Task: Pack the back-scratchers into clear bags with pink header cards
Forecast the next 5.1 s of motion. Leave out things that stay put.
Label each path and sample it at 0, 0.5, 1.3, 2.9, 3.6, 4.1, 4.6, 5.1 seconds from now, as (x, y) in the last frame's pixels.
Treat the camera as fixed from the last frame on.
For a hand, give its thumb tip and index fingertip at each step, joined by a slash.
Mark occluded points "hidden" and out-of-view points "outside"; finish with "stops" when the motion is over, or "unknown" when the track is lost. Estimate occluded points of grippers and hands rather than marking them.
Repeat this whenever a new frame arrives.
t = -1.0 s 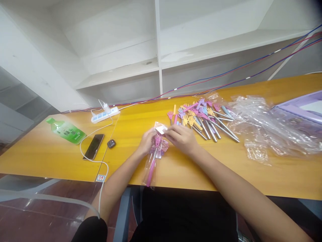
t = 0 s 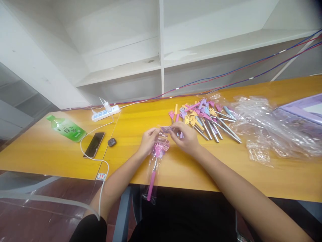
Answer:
pink back-scratcher in a clear bag: (155, 169) (156, 171) (159, 170) (165, 165) (288, 133) outside outside outside
pink header card: (166, 130) (163, 130) (160, 136) (159, 130) hidden hidden hidden hidden
left hand: (161, 129)/(163, 132) (159, 128)/(163, 130) (159, 127)/(163, 129) (158, 128)/(159, 129) (147, 124)/(153, 127) (152, 127)/(153, 128) (155, 130)/(156, 130) (161, 137)/(164, 137)
right hand: (170, 130)/(170, 130) (167, 130)/(168, 127) (165, 136)/(161, 131) (167, 128)/(166, 125) unknown

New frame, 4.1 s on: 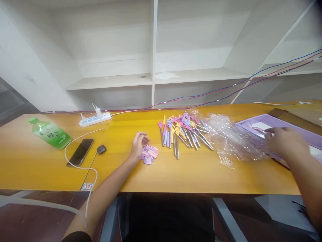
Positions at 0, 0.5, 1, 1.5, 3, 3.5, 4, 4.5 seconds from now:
pink telescopic back-scratcher: (162, 134) (162, 134) (162, 134) (162, 134) (158, 132) (151, 136) (159, 136) (164, 137)
pink handle grip: (165, 130) (165, 130) (165, 130) hidden (159, 138) (156, 147) (157, 150) (152, 150)
left hand: (144, 135)/(145, 136) (147, 138)/(148, 138) (151, 144)/(154, 145) (153, 146)/(156, 147) (155, 145)/(157, 146) (155, 141)/(152, 145) (154, 138)/(150, 138) (154, 138)/(152, 138)
right hand: (267, 132)/(265, 133) (181, 128)/(180, 131) (172, 132)/(172, 133) (159, 134)/(163, 132) (160, 139)/(162, 138) (152, 145)/(154, 144) (152, 143)/(154, 149) (160, 134)/(159, 141)

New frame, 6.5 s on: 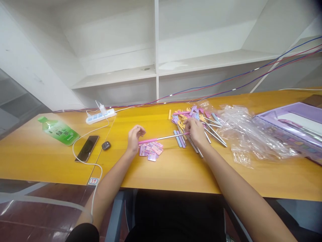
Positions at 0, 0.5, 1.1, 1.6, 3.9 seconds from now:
pink telescopic back-scratcher: (169, 137) (167, 140) (164, 144) (164, 139) (208, 154)
pink handle grip: (146, 142) (149, 143) (152, 145) (152, 141) (128, 155)
left hand: (140, 129)/(144, 132) (145, 131)/(148, 135) (149, 133)/(151, 139) (158, 142)/(155, 138) (125, 157)/(119, 159)
right hand: (188, 120)/(185, 124) (179, 122)/(177, 131) (170, 129)/(168, 139) (170, 126)/(169, 131) (295, 144)/(299, 152)

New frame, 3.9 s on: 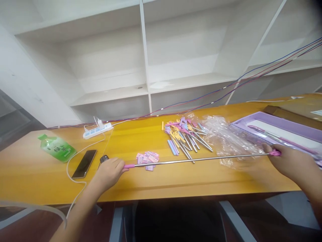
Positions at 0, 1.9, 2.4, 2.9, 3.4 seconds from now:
pink telescopic back-scratcher: (199, 159) (165, 160) (175, 168) (182, 170) (164, 168)
pink handle grip: (128, 166) hidden hidden (108, 172) (155, 169)
left hand: (127, 167)/(120, 170) (103, 160)/(104, 163) (108, 167)/(109, 173) (107, 167)/(105, 172) (150, 166)/(150, 167)
right hand: (263, 146)/(268, 153) (225, 155)/(222, 159) (232, 163)/(236, 168) (242, 163)/(255, 172) (183, 161)/(180, 164)

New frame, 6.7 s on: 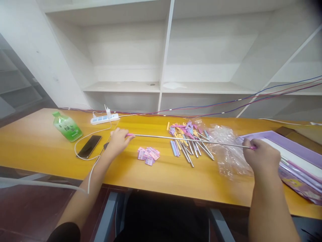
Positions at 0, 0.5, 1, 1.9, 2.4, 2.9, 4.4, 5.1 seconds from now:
pink telescopic back-scratcher: (190, 140) (161, 141) (162, 136) (158, 133) (148, 129) (164, 133) (153, 135) (157, 137)
pink handle grip: (129, 135) (154, 141) hidden hidden hidden hidden hidden hidden
clear plastic bag: hidden hidden hidden (316, 88) (132, 144) (153, 155) (147, 133) (156, 135)
left hand: (134, 135)/(128, 139) (159, 140)/(153, 143) (157, 139)/(155, 143) (156, 137)/(159, 132) (154, 134)/(156, 137) (166, 146)/(163, 149) (144, 128)/(148, 129) (161, 140)/(160, 136)
right hand: (240, 142)/(249, 150) (168, 140)/(168, 141) (202, 133)/(207, 131) (281, 121)/(284, 117) (158, 142)/(151, 135) (162, 135)/(160, 138) (163, 139)/(162, 149) (162, 139)/(162, 135)

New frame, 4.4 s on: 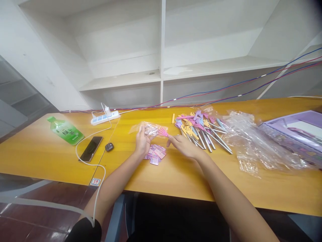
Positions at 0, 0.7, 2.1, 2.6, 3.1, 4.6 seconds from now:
pink telescopic back-scratcher: (155, 132) (161, 134) (159, 133) (154, 131) (148, 129) (155, 125)
pink handle grip: hidden hidden (155, 121) (148, 124) (142, 118) (147, 112)
clear plastic bag: (148, 130) (159, 132) (157, 128) (152, 129) (145, 124) (151, 118)
left hand: (144, 124)/(149, 126) (164, 137)/(163, 132) (170, 144)/(165, 138) (155, 133)/(159, 133) (157, 132)/(155, 130) (165, 140)/(166, 136)
right hand: (167, 135)/(167, 147) (166, 136)/(166, 130) (162, 140)/(165, 140) (164, 140)/(164, 141) (168, 141)/(160, 140) (163, 137)/(166, 133)

